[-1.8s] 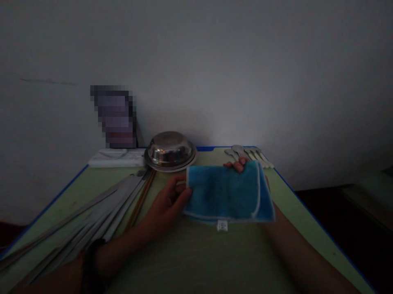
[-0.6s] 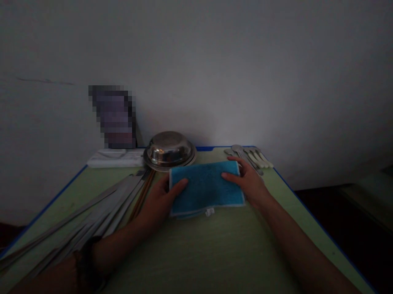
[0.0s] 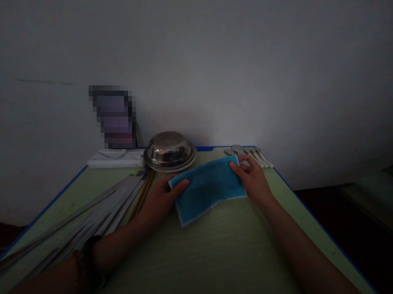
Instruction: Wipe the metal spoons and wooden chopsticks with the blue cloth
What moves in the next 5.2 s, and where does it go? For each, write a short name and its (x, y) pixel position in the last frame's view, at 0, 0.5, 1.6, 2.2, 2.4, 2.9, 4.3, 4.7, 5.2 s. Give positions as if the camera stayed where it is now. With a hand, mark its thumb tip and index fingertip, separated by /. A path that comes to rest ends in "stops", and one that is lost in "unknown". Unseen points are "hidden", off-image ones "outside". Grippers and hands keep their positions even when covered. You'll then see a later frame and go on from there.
blue cloth with white trim: (208, 187) (213, 185) (236, 170) (242, 162) (237, 163) (240, 169) hidden (215, 174) (220, 181)
metal spoon: hidden hidden (206, 189) (212, 196) (210, 193) (209, 173) (211, 173) (221, 169) (211, 177)
left hand: (190, 181)/(189, 182) (185, 177)/(174, 179) (192, 192)/(195, 180) (191, 198)/(196, 198) (193, 200)/(193, 204) (188, 188)/(194, 190) (194, 194)/(198, 204) (196, 195)/(200, 202) (197, 196)/(201, 203)
right hand: (231, 163)/(238, 162) (238, 160)/(241, 164) (256, 153)/(255, 152) (258, 152)/(256, 151) (251, 154)/(250, 153) (246, 155)/(245, 156) unknown

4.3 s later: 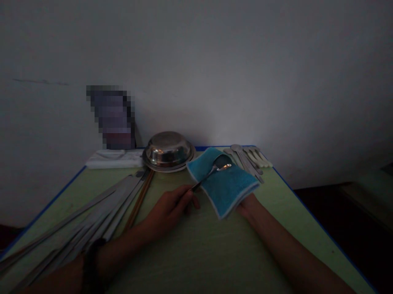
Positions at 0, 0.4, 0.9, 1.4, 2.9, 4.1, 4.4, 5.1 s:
blue cloth with white trim: hidden (215, 175) (220, 181) (213, 180) (209, 183) (208, 184) stops
metal spoon: (210, 174) (221, 170) (210, 177) (193, 196) hidden hidden hidden hidden
left hand: (193, 195)/(198, 205) (195, 196)/(199, 203) (196, 197)/(201, 204) (196, 202)/(198, 209) (199, 204)/(190, 222) (198, 203)/(187, 225) (197, 200)/(186, 223) (192, 199)/(190, 216)

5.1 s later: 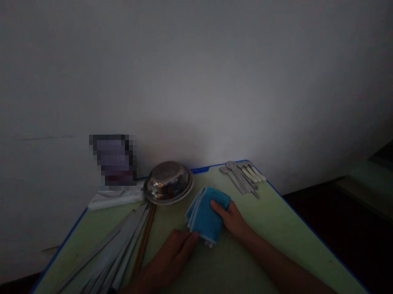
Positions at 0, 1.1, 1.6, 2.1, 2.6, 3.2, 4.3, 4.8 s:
blue cloth with white trim: (207, 214) (213, 207) (206, 214) (214, 202) (219, 193) (214, 200) stops
metal spoon: hidden (199, 224) (205, 212) (200, 221) (210, 216) (205, 228) (211, 226) (211, 229)
left hand: (197, 234)/(197, 249) (200, 231)/(197, 248) (199, 233)/(201, 243) (200, 225)/(197, 244) (202, 236)/(211, 231) (202, 243)/(208, 249) (206, 244)/(217, 245) (207, 248)/(216, 252)
right hand: (213, 201)/(211, 199) (219, 200)/(213, 197) (211, 207)/(208, 202) (221, 193)/(217, 189) (225, 191)/(224, 186) (220, 194)/(219, 187) stops

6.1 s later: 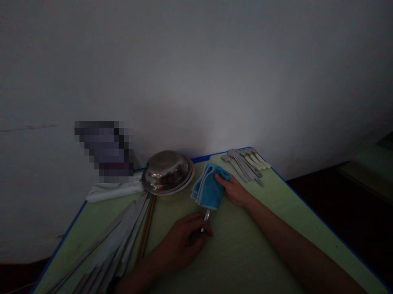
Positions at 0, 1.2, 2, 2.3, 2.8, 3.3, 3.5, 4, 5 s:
metal spoon: (208, 212) (207, 206) (208, 205) (209, 205) (206, 207) (204, 208) (203, 207) stops
left hand: (202, 237)/(212, 239) (201, 229)/(207, 232) (201, 223)/(196, 219) (203, 223)/(199, 222) (203, 224)/(195, 228) (203, 221)/(195, 230) (201, 219)/(195, 229) (196, 216)/(194, 227) (195, 214)/(195, 232)
right hand: (215, 176)/(210, 174) (218, 171)/(212, 174) (218, 170)/(214, 170) (219, 170)/(214, 169) (217, 171)/(213, 175) (216, 172)/(213, 179) (216, 172)/(213, 178) (217, 171)/(213, 173) (220, 167)/(214, 169)

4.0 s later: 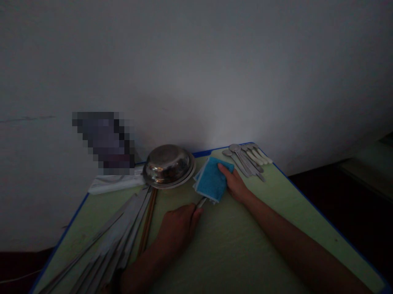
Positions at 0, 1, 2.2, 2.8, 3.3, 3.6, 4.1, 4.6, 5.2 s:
blue cloth with white trim: (212, 179) (214, 179) (219, 180) (215, 179) (215, 183) (216, 183) (212, 189) (217, 187) (225, 183)
metal spoon: (203, 200) (203, 199) (206, 190) (206, 192) (203, 191) (204, 191) (200, 194) (205, 206) (213, 202)
left hand: (198, 209)/(196, 220) (197, 207)/(196, 225) (193, 202)/(191, 226) (194, 202)/(192, 226) (192, 201)/(191, 225) (194, 202)/(193, 225) (194, 202)/(194, 224) (202, 213)/(198, 232) (204, 216)/(200, 232)
right hand: (219, 165)/(215, 168) (222, 161)/(216, 163) (221, 163)/(217, 164) (220, 163)/(218, 162) (217, 173)/(214, 172) (217, 178)/(214, 172) (216, 175)/(212, 174) (225, 173)/(217, 175) (230, 170)/(224, 170)

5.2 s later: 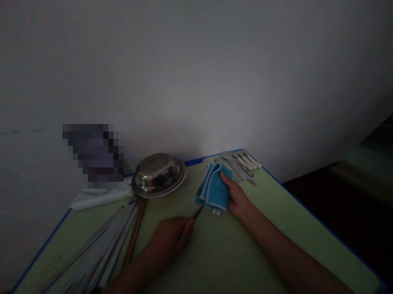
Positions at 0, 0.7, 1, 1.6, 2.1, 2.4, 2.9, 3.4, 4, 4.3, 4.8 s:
blue cloth with white trim: (214, 187) (211, 190) (208, 190) (207, 193) (210, 195) (206, 195) (206, 197) (204, 196) (207, 190) stops
metal spoon: (202, 207) (199, 210) (197, 213) (194, 216) (198, 207) (197, 204) (197, 205) (195, 210) (191, 209) (194, 215) (200, 217)
left hand: (193, 223)/(188, 241) (192, 221)/(188, 239) (192, 220)/(188, 240) (192, 221)/(189, 239) (192, 218)/(188, 234) (191, 220)/(192, 227) (195, 224)/(194, 233) (196, 226)/(193, 233) (193, 219)/(192, 234) (194, 223)/(190, 241) (197, 228)/(189, 246)
right hand: (218, 174)/(213, 175) (212, 177)/(210, 177) (210, 178)/(209, 178) (206, 183)/(209, 177) (217, 180)/(214, 181) (217, 177)/(213, 181) (215, 178)/(209, 181) (205, 184)/(204, 183) (213, 174)/(209, 178) (208, 180)/(208, 178) (216, 173)/(209, 179)

